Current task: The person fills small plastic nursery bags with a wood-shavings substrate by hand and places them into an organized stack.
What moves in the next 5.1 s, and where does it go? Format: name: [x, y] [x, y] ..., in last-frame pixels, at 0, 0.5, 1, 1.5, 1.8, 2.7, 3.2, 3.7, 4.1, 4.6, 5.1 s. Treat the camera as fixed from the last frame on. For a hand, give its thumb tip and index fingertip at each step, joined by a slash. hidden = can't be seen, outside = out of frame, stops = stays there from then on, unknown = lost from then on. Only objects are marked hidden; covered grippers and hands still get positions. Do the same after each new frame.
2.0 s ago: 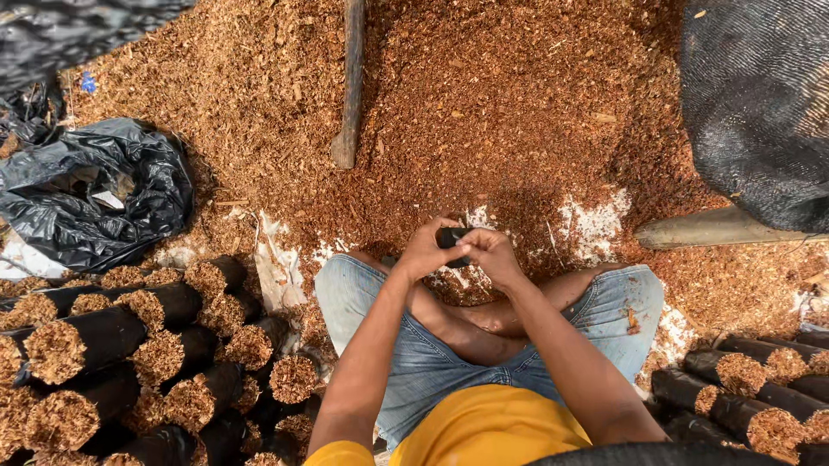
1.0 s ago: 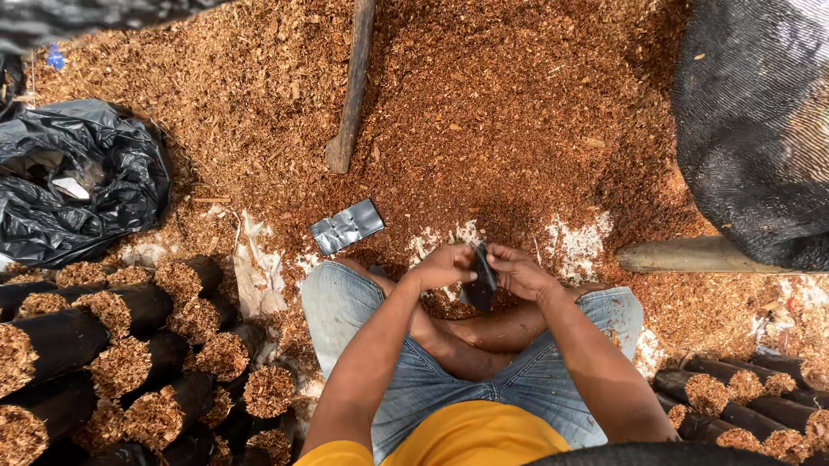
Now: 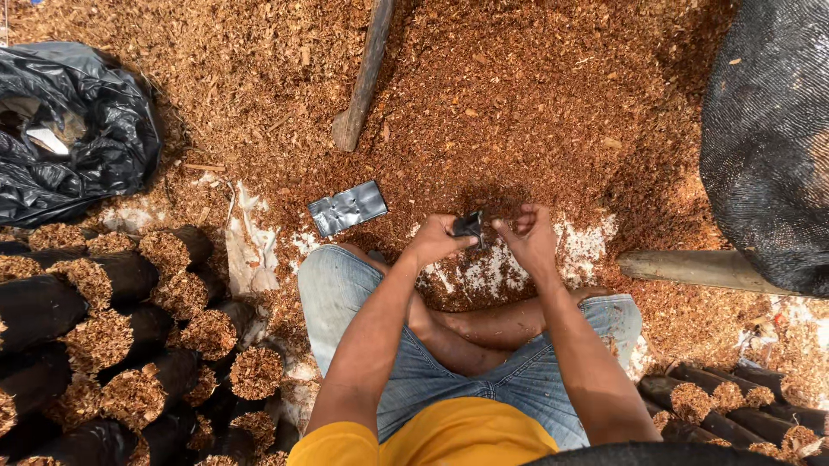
small black plastic nursery bag: [468, 228] [471, 241] [464, 219] [459, 216] [464, 226] [462, 230] [466, 224] [459, 230] [448, 230] [448, 240] [453, 236]
left hand: [476, 251]/[469, 244] [451, 250]/[452, 236] [452, 222]/[452, 221] [438, 221]/[452, 217] [447, 238]/[460, 228] [457, 247]/[470, 214] [445, 240]/[465, 230] [436, 242]/[451, 226] [434, 244]/[449, 227] [431, 252]/[431, 248] [436, 241]/[429, 228]
right hand: [499, 232]/[525, 217] [499, 242]/[503, 237] [465, 254]/[468, 257] [453, 168]/[459, 116] [467, 149]/[493, 128] [461, 243]/[453, 243] [481, 200]/[517, 185] [457, 195]/[471, 166] [447, 251]/[432, 243] [455, 220]/[454, 193] [470, 220]/[459, 195]

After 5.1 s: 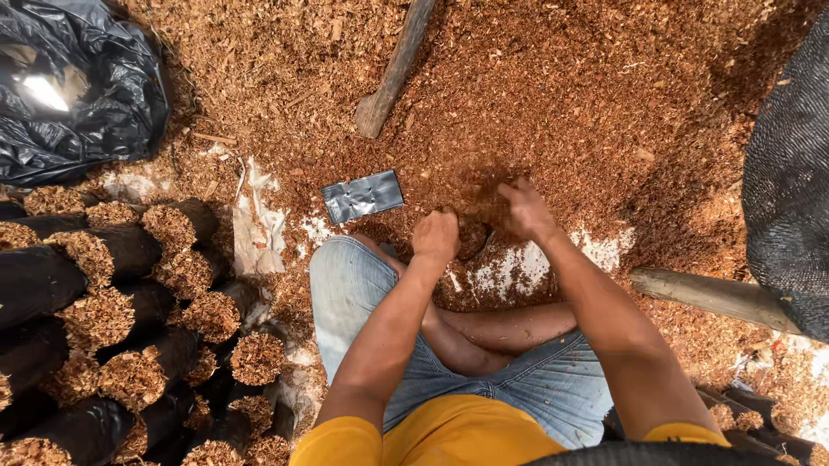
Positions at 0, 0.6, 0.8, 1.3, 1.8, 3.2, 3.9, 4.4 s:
small black plastic nursery bag: [469, 237] [465, 240] [477, 240] [475, 242] [474, 246] [475, 258] [469, 245] [580, 364]
left hand: [451, 240]/[446, 225] [459, 239]/[451, 238] [474, 237]/[471, 224] [456, 251]/[454, 226] [458, 263]/[468, 249] [463, 238]/[456, 215] [472, 215]/[446, 218] [451, 231]/[418, 236]
right hand: [489, 223]/[480, 195] [480, 254]/[471, 252] [521, 232]/[528, 184] [498, 264]/[498, 236] [493, 276]/[484, 246] [480, 280]/[494, 247] [472, 248]/[481, 240] [593, 380]/[584, 352]

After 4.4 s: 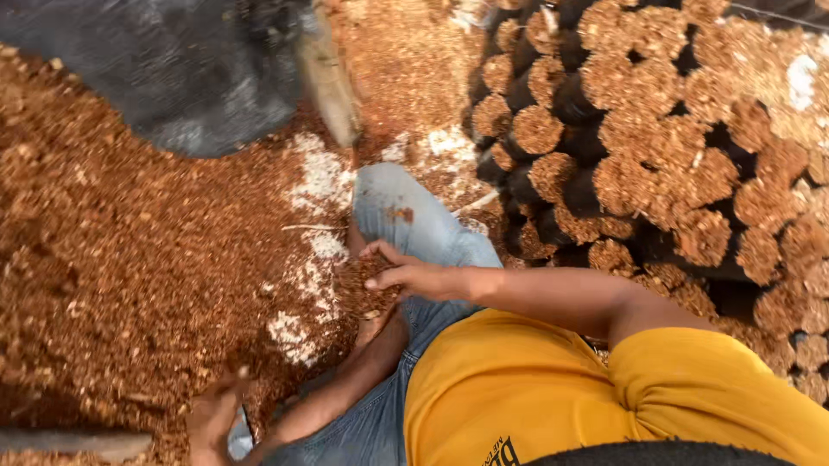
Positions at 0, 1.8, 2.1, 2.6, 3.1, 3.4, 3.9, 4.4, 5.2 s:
bundle of flat black plastic bags: [240, 434] [229, 375] [330, 308] [284, 366] [228, 444] stops
small black plastic nursery bag: hidden hidden hidden [301, 257] [228, 364] [182, 397] [177, 371] [235, 324] [222, 324]
left hand: [245, 371]/[256, 392] [248, 378]/[232, 383] [338, 345]/[329, 340] [282, 407]/[282, 412] [236, 370]/[237, 366] [181, 401]/[180, 399] [205, 368]/[201, 374] [245, 346]/[218, 341] [247, 349]/[218, 328]
right hand: [370, 288]/[362, 269] [615, 365]/[636, 366] [373, 345]/[356, 316] [312, 247]/[316, 255] [287, 327]/[295, 332] [227, 338]/[219, 322] [187, 337]/[154, 325] [249, 298]/[244, 292] [245, 325]/[240, 329]

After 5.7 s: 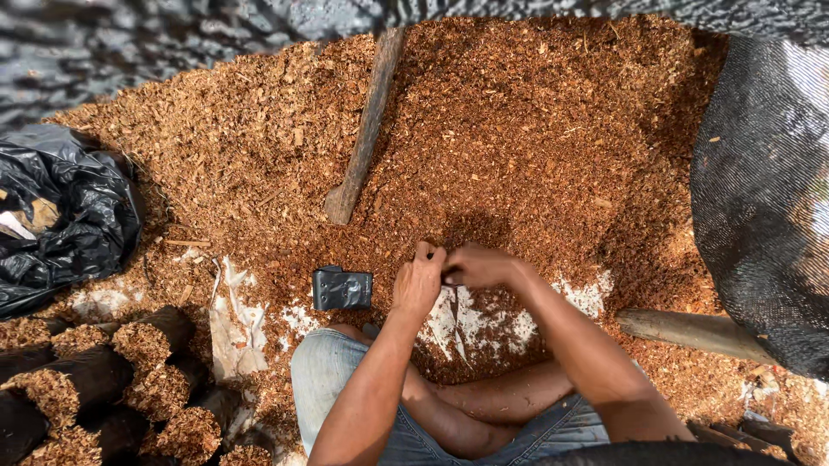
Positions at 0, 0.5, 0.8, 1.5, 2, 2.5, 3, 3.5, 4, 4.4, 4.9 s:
small black plastic nursery bag: [448, 274] [447, 270] [446, 273] [446, 288] [448, 291] [443, 297] [449, 288] [449, 284] [441, 278] [438, 284] [434, 295]
left hand: [432, 278]/[447, 269] [427, 286]/[424, 273] [423, 292]/[435, 272] [439, 291]/[438, 284] [449, 312]/[444, 272] [427, 305]/[430, 292] [436, 304]/[447, 280] [426, 289]/[438, 269] [425, 302]/[434, 275] [423, 308]/[432, 273] [413, 297]/[413, 285]
right hand: [456, 287]/[448, 281] [470, 143]/[486, 80] [472, 218]/[471, 179] [503, 239]/[479, 230] [462, 299]/[448, 296] [470, 260]/[440, 239] [463, 269]/[467, 247] [471, 277]/[474, 252] [472, 283]/[477, 262] [445, 299]/[432, 291] [467, 292]/[445, 254]

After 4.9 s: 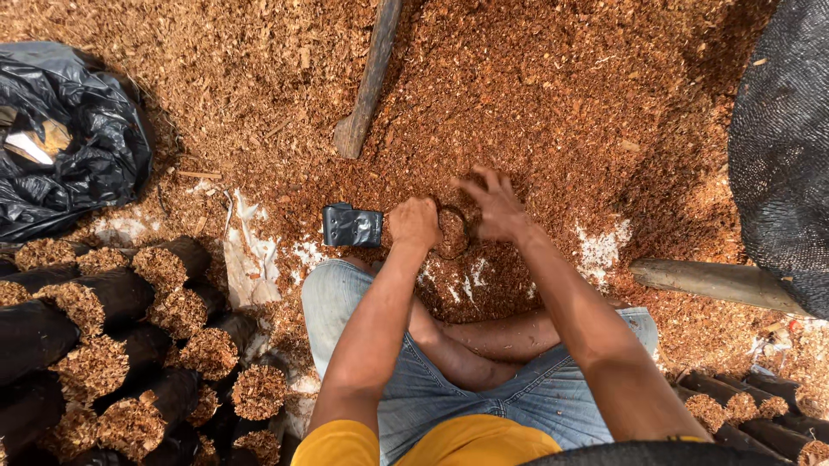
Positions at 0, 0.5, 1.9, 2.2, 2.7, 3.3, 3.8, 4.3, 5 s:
small black plastic nursery bag: [448, 232] [453, 229] [450, 232] [453, 241] [450, 237] [462, 243] [459, 240] [465, 251] [592, 354]
left hand: [427, 232]/[427, 221] [433, 219]/[438, 222] [427, 242]/[430, 227] [433, 256]/[443, 216] [441, 248]/[436, 238] [443, 231]/[423, 218] [444, 233]/[438, 232] [447, 220]/[428, 226] [466, 266]/[460, 262]
right hand: [482, 228]/[461, 189] [468, 245]/[469, 214] [468, 257]/[474, 238] [488, 250]/[507, 219] [455, 289]/[457, 276] [479, 243]/[485, 219] [458, 280]/[463, 269] [460, 255]/[471, 237] [573, 352]/[557, 314]

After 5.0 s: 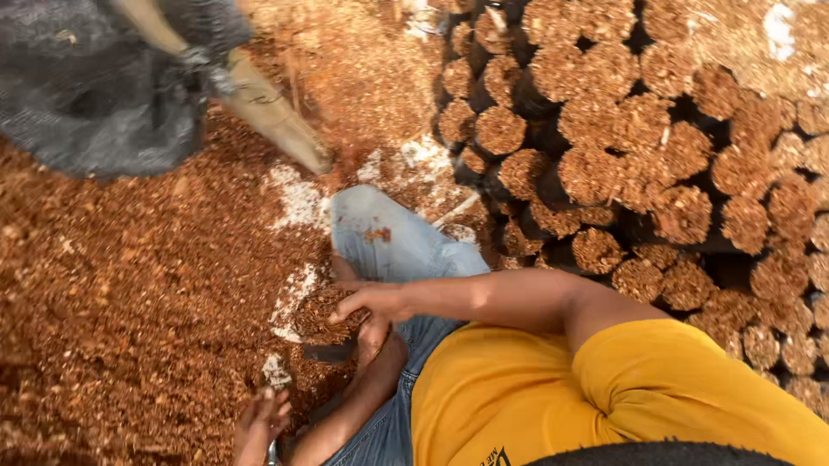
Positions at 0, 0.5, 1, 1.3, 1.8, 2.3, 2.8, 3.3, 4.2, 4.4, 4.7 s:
bundle of flat black plastic bags: hidden hidden hidden hidden outside [323, 355] [320, 353] [234, 452] outside stops
small black plastic nursery bag: [328, 321] [460, 199] [455, 232] [500, 216] [608, 249] hidden hidden hidden hidden hidden hidden
small black plastic nursery bag: hidden hidden hidden hidden hidden hidden hidden [266, 305] [180, 414] [188, 405] [210, 384]
left hand: [284, 375]/[288, 370] [262, 416]/[213, 419] outside outside [274, 434]/[272, 440] [329, 356]/[331, 350] [324, 376]/[313, 369] [243, 449]/outside [189, 448]/[197, 437] [208, 428]/[191, 429] [225, 398]/[211, 395]
right hand: [334, 326]/[331, 293] [481, 197]/[462, 191] [464, 235]/[468, 235] [505, 216]/[508, 225] [548, 309]/[550, 301] [343, 386]/[329, 382] [296, 344]/[316, 342] [255, 267]/[270, 286] [234, 387]/[232, 360] [118, 296]/[108, 315] [199, 374]/[202, 374]

